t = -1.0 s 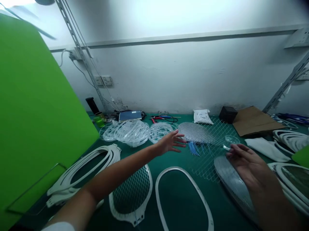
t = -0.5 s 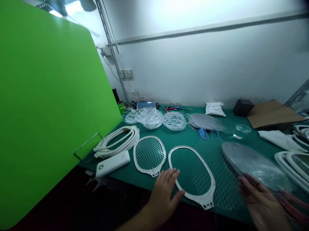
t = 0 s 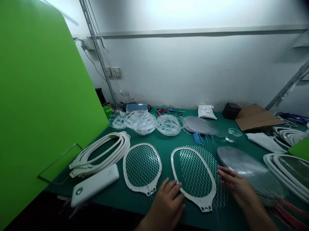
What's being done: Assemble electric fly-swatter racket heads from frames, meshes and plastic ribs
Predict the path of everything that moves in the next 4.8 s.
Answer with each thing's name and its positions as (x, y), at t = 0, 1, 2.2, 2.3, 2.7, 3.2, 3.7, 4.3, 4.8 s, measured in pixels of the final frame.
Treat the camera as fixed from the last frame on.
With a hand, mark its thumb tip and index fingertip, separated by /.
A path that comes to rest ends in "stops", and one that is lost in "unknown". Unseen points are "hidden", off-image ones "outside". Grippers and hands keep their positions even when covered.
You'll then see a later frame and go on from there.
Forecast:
oval wire mesh with blue lead: (203, 175) (190, 172) (189, 171) (188, 172) (185, 170) (185, 170) (187, 171) stops
white oval racket frame: (193, 174) (192, 173) (190, 173) stops
left hand: (185, 204)/(188, 193) (190, 221)/(191, 202) (195, 215)/(191, 196) (188, 210)/(187, 196) (184, 208)/(185, 195) (191, 221)/(195, 208) (192, 221)/(195, 206) (190, 217)/(191, 202) (191, 214)/(192, 199)
right hand: (217, 172)/(218, 168) (200, 163)/(202, 161) (199, 162)/(201, 161) (200, 164)/(202, 164) (191, 193)/(184, 178) (179, 184)/(174, 168) (178, 184)/(173, 168) unknown

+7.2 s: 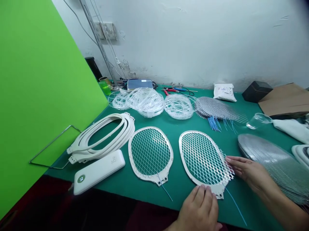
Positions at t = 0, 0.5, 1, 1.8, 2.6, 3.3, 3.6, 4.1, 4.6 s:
oval wire mesh with blue lead: (207, 159) (208, 159) (207, 159) (206, 158) (199, 158) (210, 165) (208, 165) (204, 161) (202, 160)
white oval racket frame: (203, 160) (203, 160) (201, 160) (202, 160) (197, 161) (211, 168) (209, 167) (205, 162) (205, 162)
left hand: outside/(216, 196) (226, 229)/(217, 196) (225, 227)/(216, 196) (225, 229)/(216, 196) (195, 191)/(190, 172) (202, 202)/(200, 177) (203, 204)/(200, 181) (204, 199)/(201, 179) (204, 199)/(202, 180)
right hand: (224, 161)/(225, 158) (227, 160)/(229, 157) (224, 160)/(226, 156) (224, 158)/(226, 157) (215, 157)/(217, 157) (230, 165)/(230, 164) (228, 164)/(229, 163) (225, 158)/(224, 160) (222, 156)/(222, 155)

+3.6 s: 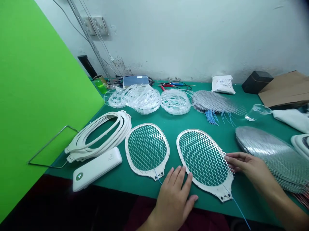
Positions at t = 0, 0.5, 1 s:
oval wire mesh with blue lead: (204, 159) (200, 155) (199, 155)
white oval racket frame: (204, 161) (201, 156) (200, 156)
right hand: (224, 157)/(225, 157) (220, 151)/(221, 153) (218, 149)/(218, 149)

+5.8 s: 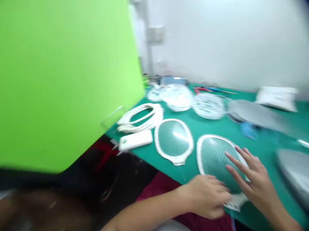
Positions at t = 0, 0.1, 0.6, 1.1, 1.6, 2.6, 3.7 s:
oval wire mesh with blue lead: (221, 165) (221, 165) (222, 161) (223, 160) (222, 160) (224, 161) (216, 159)
left hand: (220, 215)/(221, 210) (230, 203)/(238, 197) (222, 196)/(239, 198) (223, 199)/(240, 200) (226, 202)/(240, 201) (223, 198)/(242, 201) (213, 188)/(221, 187)

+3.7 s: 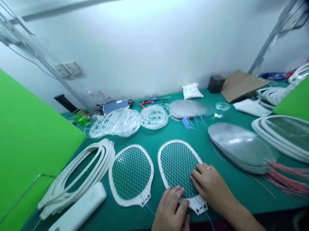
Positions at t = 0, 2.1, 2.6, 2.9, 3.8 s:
oval wire mesh with blue lead: (180, 169) (178, 157) stops
clear plastic rib insert: hidden (124, 193) (150, 168) (158, 161) (144, 170)
left hand: (184, 212)/(189, 203) (96, 186)/(109, 179) (117, 197)/(122, 182) (128, 194)/(132, 181) (119, 171)/(123, 161)

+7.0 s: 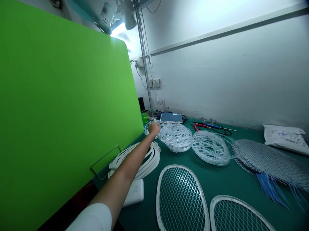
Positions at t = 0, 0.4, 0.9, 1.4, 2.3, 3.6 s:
clear plastic rib insert: (154, 128) (168, 120) (175, 179) (186, 210) (177, 173) (184, 199)
left hand: (162, 125)/(159, 124) (160, 119)/(157, 117) (151, 164)/(152, 168) (162, 191)/(161, 179) (173, 199)/(173, 181) (163, 193)/(163, 183)

